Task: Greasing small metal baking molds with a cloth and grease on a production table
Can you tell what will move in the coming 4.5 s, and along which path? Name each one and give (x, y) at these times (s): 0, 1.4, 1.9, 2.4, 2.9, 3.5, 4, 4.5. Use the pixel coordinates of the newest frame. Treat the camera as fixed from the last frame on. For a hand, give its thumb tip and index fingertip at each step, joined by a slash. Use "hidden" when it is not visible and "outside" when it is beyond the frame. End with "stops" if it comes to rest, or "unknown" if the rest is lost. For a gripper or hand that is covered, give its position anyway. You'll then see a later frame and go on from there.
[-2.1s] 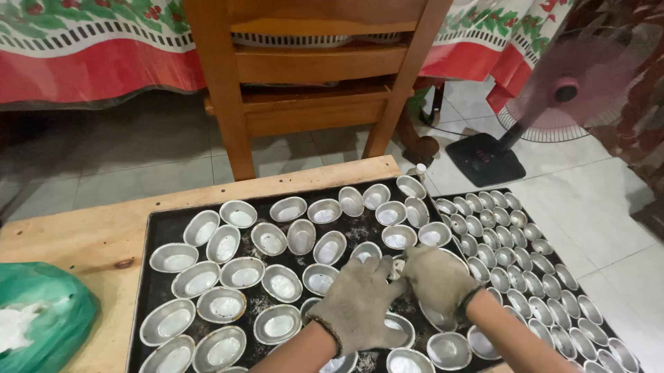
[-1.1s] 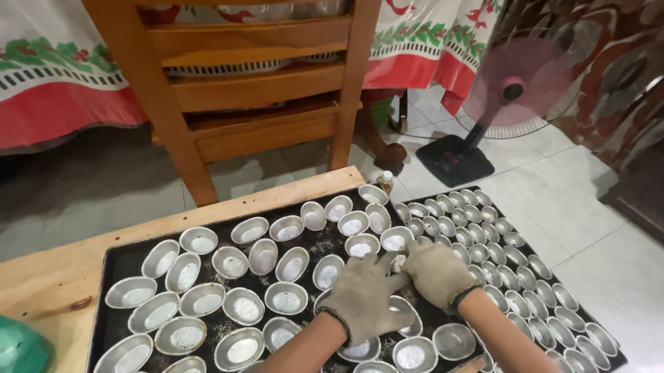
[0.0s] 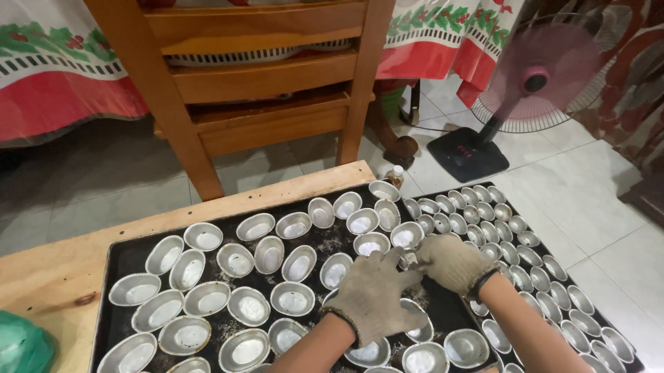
crumpled white greasing cloth: (411, 257) (370, 274) (340, 322) (299, 356) outside (269, 350) (266, 366) outside
left hand: (425, 318)/(423, 276) (357, 275)/(380, 274) outside/(322, 294) (274, 368)/(280, 357) outside/(250, 366) outside/(249, 370) outside outside
right hand: (418, 261)/(434, 272) (443, 317)/(413, 280) (352, 312)/(358, 321) (307, 344)/(312, 322) outside outside/(263, 372) outside/(229, 366) outside

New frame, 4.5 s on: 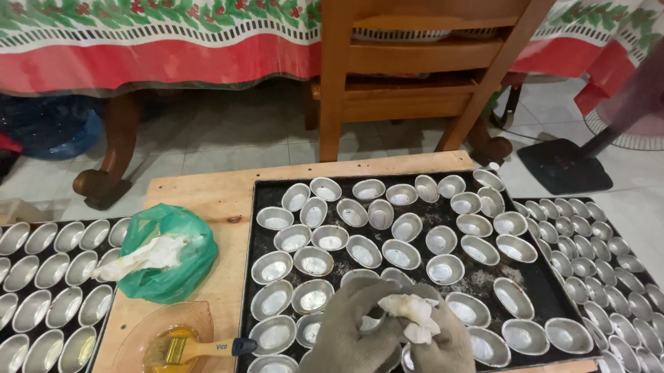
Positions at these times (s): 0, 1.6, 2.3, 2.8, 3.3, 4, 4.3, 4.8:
crumpled white greasing cloth: (411, 314) (441, 315) (508, 283) (496, 283) (492, 280) (498, 279) stops
oval metal baking mold: (513, 298) (513, 298) (511, 292) (497, 287) (494, 283) (498, 282) stops
left hand: (397, 319)/(399, 287) (425, 341)/(427, 309) (505, 277)/(500, 294) (496, 314)/(500, 289) (502, 319)/(507, 297) (507, 323)/(502, 297) (502, 321)/(495, 283) (502, 323)/(507, 307)
right hand: (400, 319)/(387, 304) (420, 318)/(417, 311) (522, 301)/(518, 315) (540, 297)/(514, 298) (516, 297)/(506, 294) (500, 293)/(522, 304) (491, 279)/(531, 299) (491, 280)/(533, 294)

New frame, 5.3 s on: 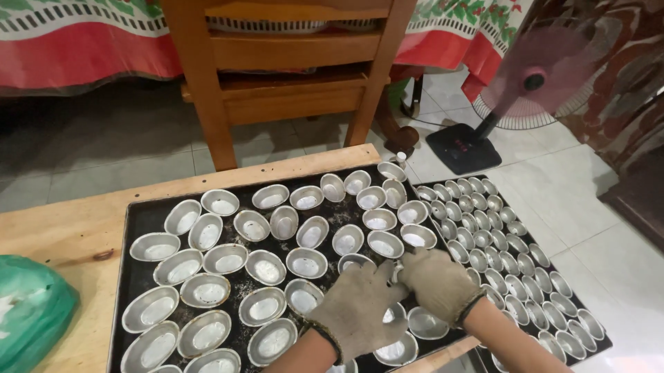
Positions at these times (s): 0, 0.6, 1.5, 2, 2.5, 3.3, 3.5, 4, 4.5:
crumpled white greasing cloth: (397, 271) (395, 271) (436, 265) (438, 267) (451, 265) (454, 289) stops
oval metal baking mold: (462, 313) (462, 313) (436, 270) (440, 270) (445, 271) (440, 262) stops
oval metal baking mold: (427, 322) (427, 322) (427, 322) (427, 322) (427, 322) (452, 292) stops
left hand: (408, 321)/(402, 298) (412, 329)/(405, 294) (443, 318)/(439, 283) (452, 321)/(437, 290) (457, 326)/(446, 288) (475, 342)/(455, 305) (474, 347)/(457, 312) (471, 368)/(460, 313) (473, 356)/(465, 318)
right hand: (427, 283)/(418, 282) (419, 273)/(413, 286) (454, 281)/(444, 286) (461, 275)/(453, 274) (469, 271)/(450, 277) (462, 301)/(467, 312) (468, 302)/(470, 311) (450, 295)/(452, 309) (460, 298)/(449, 313)

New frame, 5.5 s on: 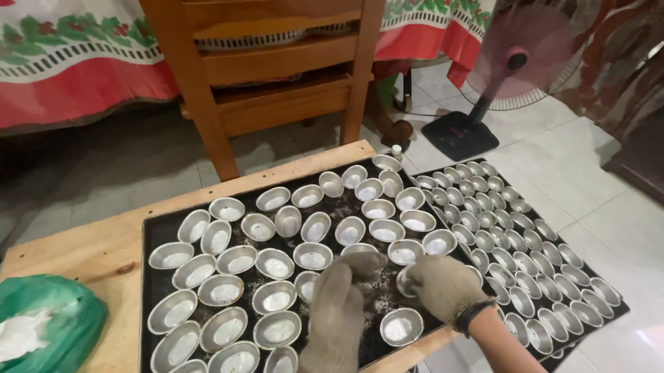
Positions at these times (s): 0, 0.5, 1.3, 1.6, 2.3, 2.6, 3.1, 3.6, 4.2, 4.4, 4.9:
crumpled white greasing cloth: (409, 278) (410, 273) (411, 266) (410, 277) (428, 268) (437, 264) (454, 257) (423, 299) (424, 293) (424, 290) (426, 299)
oval metal baking mold: (400, 326) hidden hidden hidden hidden hidden (403, 312) (422, 304) stops
left hand: (364, 278)/(384, 263) (430, 318)/(412, 278) (429, 343)/(414, 280) (436, 333)/(425, 291) (459, 321)/(429, 291) (454, 328)/(429, 287) (416, 341)/(409, 304) (400, 352)/(399, 320) (439, 371)/(418, 307) (424, 337)/(420, 306) (435, 340)/(433, 311)
right hand: (416, 280)/(419, 292) (423, 282)/(424, 287) (411, 277)/(408, 282) (408, 281)/(424, 286) (425, 273)/(431, 279) (431, 277)/(431, 283) (442, 264)/(446, 283) (417, 307)/(434, 320) (438, 306)/(438, 307) (444, 300)/(445, 300) (425, 305)/(437, 317)

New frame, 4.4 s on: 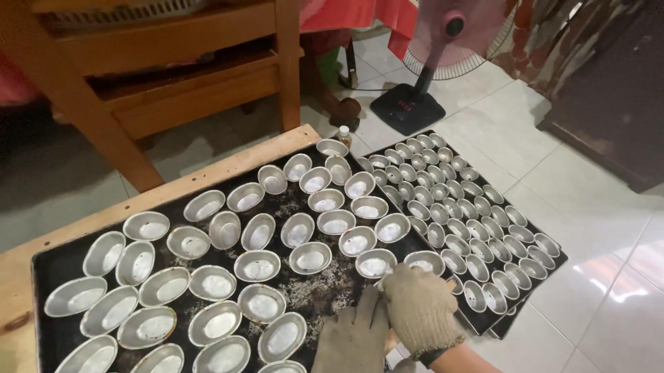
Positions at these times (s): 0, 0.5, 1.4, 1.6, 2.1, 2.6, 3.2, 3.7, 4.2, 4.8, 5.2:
crumpled white greasing cloth: (383, 283) (386, 292) hidden hidden (388, 294) (388, 290) (250, 329) (266, 340) (253, 350) (305, 349) (291, 355)
oval metal baking mold: (384, 289) (386, 295) (382, 301) (382, 302) (390, 302) (384, 305) stops
left hand: (388, 332)/(380, 300) (397, 336)/(392, 307) (421, 372)/(388, 316) outside/(407, 322) outside/(403, 326) (388, 349)/(382, 330) (240, 350)/(253, 325) (245, 355)/(231, 332) (217, 363)/(216, 352) outside (267, 371)/(275, 356)
right hand: (403, 290)/(405, 289) (385, 299)/(399, 308) (387, 305)/(397, 307) (397, 298)/(399, 313) (403, 322)/(414, 306) (395, 305)/(389, 309) (251, 327)/(257, 315) (264, 343)/(278, 324) (255, 362)/(272, 353) (311, 340)/(306, 331) outside/(274, 372)

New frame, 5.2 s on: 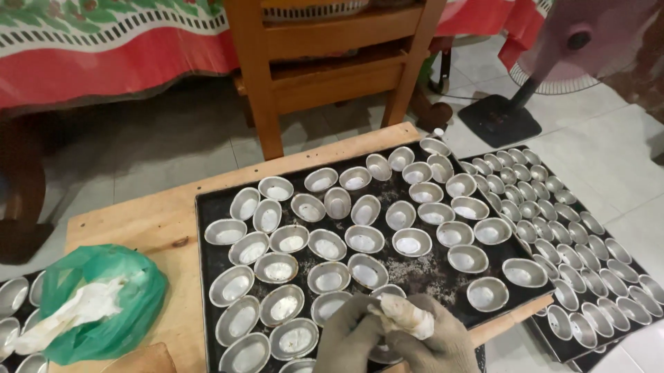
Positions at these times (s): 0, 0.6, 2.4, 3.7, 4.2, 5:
crumpled white greasing cloth: (406, 315) (432, 345) (408, 256) (394, 230) (388, 160) (359, 172)
oval metal baking mold: (412, 242) (412, 242) (410, 258) (404, 267) (404, 267) hidden
left hand: (384, 322)/(389, 313) (413, 338)/(421, 334) (392, 357)/(388, 351) (345, 312)/(342, 301) (382, 255)/(354, 238) (400, 215)/(383, 214)
right hand: (392, 339)/(392, 324) (415, 340)/(410, 333) (406, 263)/(425, 278) (398, 235)/(409, 240) (389, 162)/(405, 169) (371, 177)/(373, 177)

